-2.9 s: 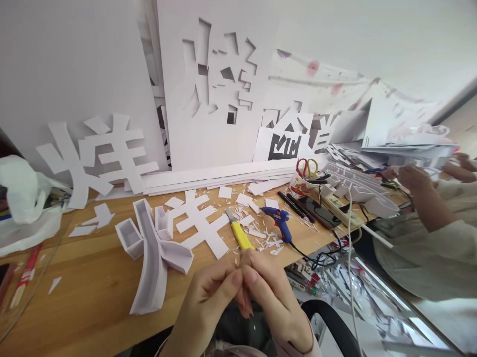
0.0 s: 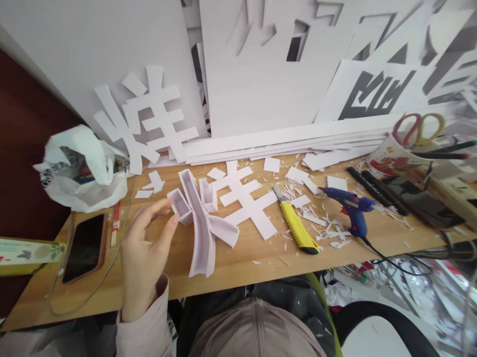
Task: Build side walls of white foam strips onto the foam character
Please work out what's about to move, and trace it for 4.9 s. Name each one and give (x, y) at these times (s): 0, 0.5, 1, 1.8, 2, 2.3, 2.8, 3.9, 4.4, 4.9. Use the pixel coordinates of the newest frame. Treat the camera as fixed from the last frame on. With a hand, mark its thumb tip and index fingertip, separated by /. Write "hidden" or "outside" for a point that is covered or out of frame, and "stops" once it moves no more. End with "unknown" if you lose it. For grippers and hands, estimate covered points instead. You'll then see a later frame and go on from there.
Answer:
left hand: (173, 213)/(174, 206) (185, 222)/(188, 222) (200, 195)/(202, 198) (206, 198)/(205, 193) (205, 198)/(205, 193) (206, 199)/(205, 194) (207, 196)/(205, 194) (207, 202)/(201, 213) (209, 197)/(199, 205) unknown

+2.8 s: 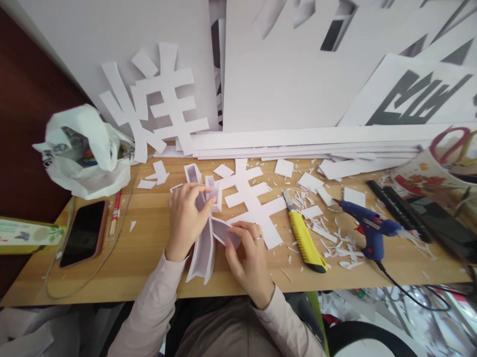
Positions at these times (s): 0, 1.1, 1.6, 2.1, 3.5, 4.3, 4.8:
white foam character with side walls: (203, 220) (205, 221) (205, 221) hidden (203, 214) (196, 192) (196, 192)
yellow utility knife: (304, 235) (304, 235) (304, 235) (304, 235) (304, 235) (292, 231) (343, 243)
left hand: (212, 197)/(210, 194) (212, 203)/(204, 214) (214, 197)/(203, 206) unknown
right hand: (231, 240)/(227, 232) (241, 236)/(233, 230) (241, 236)/(233, 230) (260, 240)/(252, 234) (229, 254)/(228, 259) (299, 242)/(301, 227) (343, 256)/(347, 240)

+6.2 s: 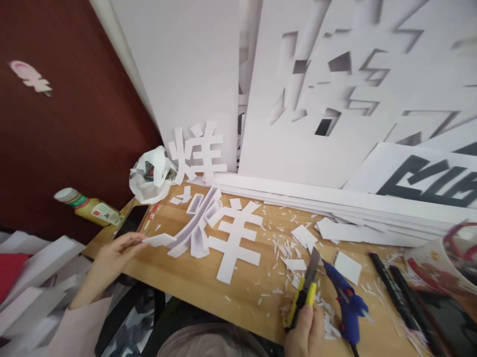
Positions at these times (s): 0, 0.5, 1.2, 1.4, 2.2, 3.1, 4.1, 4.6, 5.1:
white foam character with side walls: (200, 220) (200, 220) (205, 228) (212, 237) (207, 246) stops
yellow utility knife: (302, 290) (296, 285) (223, 248) (234, 258) hidden (218, 318) hidden hidden (228, 301)
flat white foam character 烊: (195, 153) (195, 153) (195, 153) (195, 153) (195, 153) (195, 153) (188, 143) (185, 138) (187, 147)
short white foam strip: (159, 240) (162, 247) (183, 272) (194, 291) (199, 302) (195, 310) hidden hidden (203, 308)
left hand: (153, 241)/(148, 242) (150, 239)/(154, 241) (175, 262)/(173, 265) (184, 280)/(182, 284) (183, 308)/(186, 305) (181, 315)/(186, 315) unknown

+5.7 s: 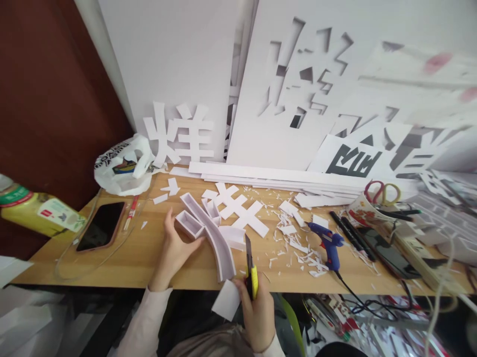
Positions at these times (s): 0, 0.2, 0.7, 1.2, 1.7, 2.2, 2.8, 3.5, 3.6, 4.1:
white foam character with side walls: (212, 229) (211, 234) (210, 201) (206, 203) stops
yellow utility knife: (252, 274) (257, 276) (261, 269) (254, 237) (242, 238) (226, 268) (222, 267) (220, 261) stops
flat white foam character 羊: (236, 206) (236, 206) (231, 183) stops
short white foam strip: (227, 299) (230, 305) (230, 302) (223, 257) (212, 239) stops
left hand: (202, 235)/(174, 209) (197, 235)/(180, 214) (200, 203)/(182, 185) (215, 265)/(212, 250) (207, 240)/(211, 241) stops
right hand: (238, 277)/(242, 282) (242, 280)/(245, 285) (245, 276)/(245, 282) (238, 242)/(239, 250) (235, 244)/(236, 241) (228, 284)/(224, 256) (225, 286)/(221, 259) (225, 293)/(219, 261) (225, 292)/(219, 260) (223, 290)/(218, 259)

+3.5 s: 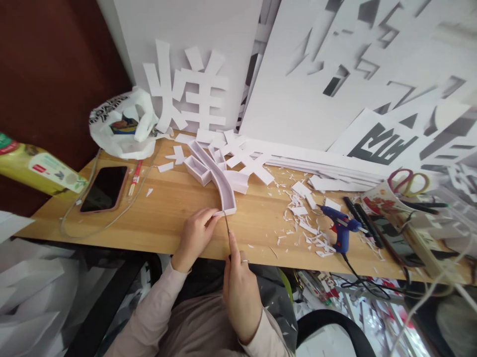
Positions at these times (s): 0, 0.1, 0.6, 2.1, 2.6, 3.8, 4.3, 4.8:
yellow utility knife: (229, 235) (228, 234) (227, 235) (236, 255) (236, 253) (235, 252) (308, 248) (242, 190)
short white foam strip: (224, 212) (224, 213) (225, 212) (231, 232) (231, 230) (252, 238) (255, 234) (239, 252)
small white foam offcut: hidden hidden hidden hidden hidden (214, 202) (265, 191) (265, 191)
left hand: (218, 214)/(221, 214) (218, 214)/(221, 214) (218, 213)/(222, 214) (222, 232)/(228, 232) (220, 232)/(226, 230) (225, 217)/(223, 206) (257, 223)/(257, 216) (232, 253)/(246, 246)
right hand: (234, 264)/(229, 234) (233, 263)/(229, 234) (232, 261)/(228, 233) (239, 280)/(234, 252) (239, 273)/(236, 245) (241, 271)/(234, 244) (293, 248)/(296, 257) (233, 202)/(239, 202)

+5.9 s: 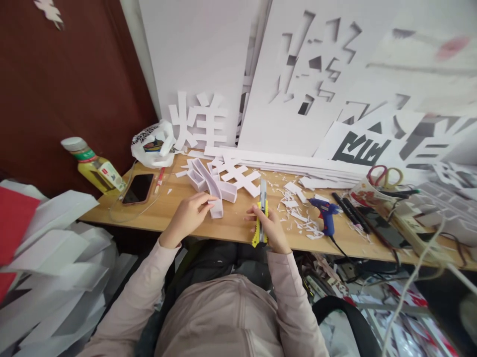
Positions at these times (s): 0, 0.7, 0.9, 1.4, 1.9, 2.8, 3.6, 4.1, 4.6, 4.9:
yellow utility knife: (262, 213) (260, 216) (269, 218) (274, 213) (288, 215) (265, 226) stops
short white foam strip: (215, 206) (231, 209) (251, 215) (259, 201) (262, 199) (258, 212) (259, 212) (259, 212) (259, 212) (255, 212)
left hand: (212, 203)/(218, 202) (228, 206)/(227, 191) (250, 210)/(246, 199) (255, 202)/(252, 216) (258, 201)/(261, 201) (258, 210)/(257, 212) (258, 211)/(258, 212) (258, 211)/(257, 213) (258, 210)/(257, 212) (256, 209)/(252, 210)
right hand: (250, 205)/(251, 211) (247, 211)/(248, 213) (254, 212)/(255, 218) (267, 200)/(263, 212) (284, 216)/(282, 217) (265, 231)/(265, 236) (268, 235)/(264, 238) (269, 234)/(266, 237) (269, 239)/(262, 240) (269, 240)/(263, 241)

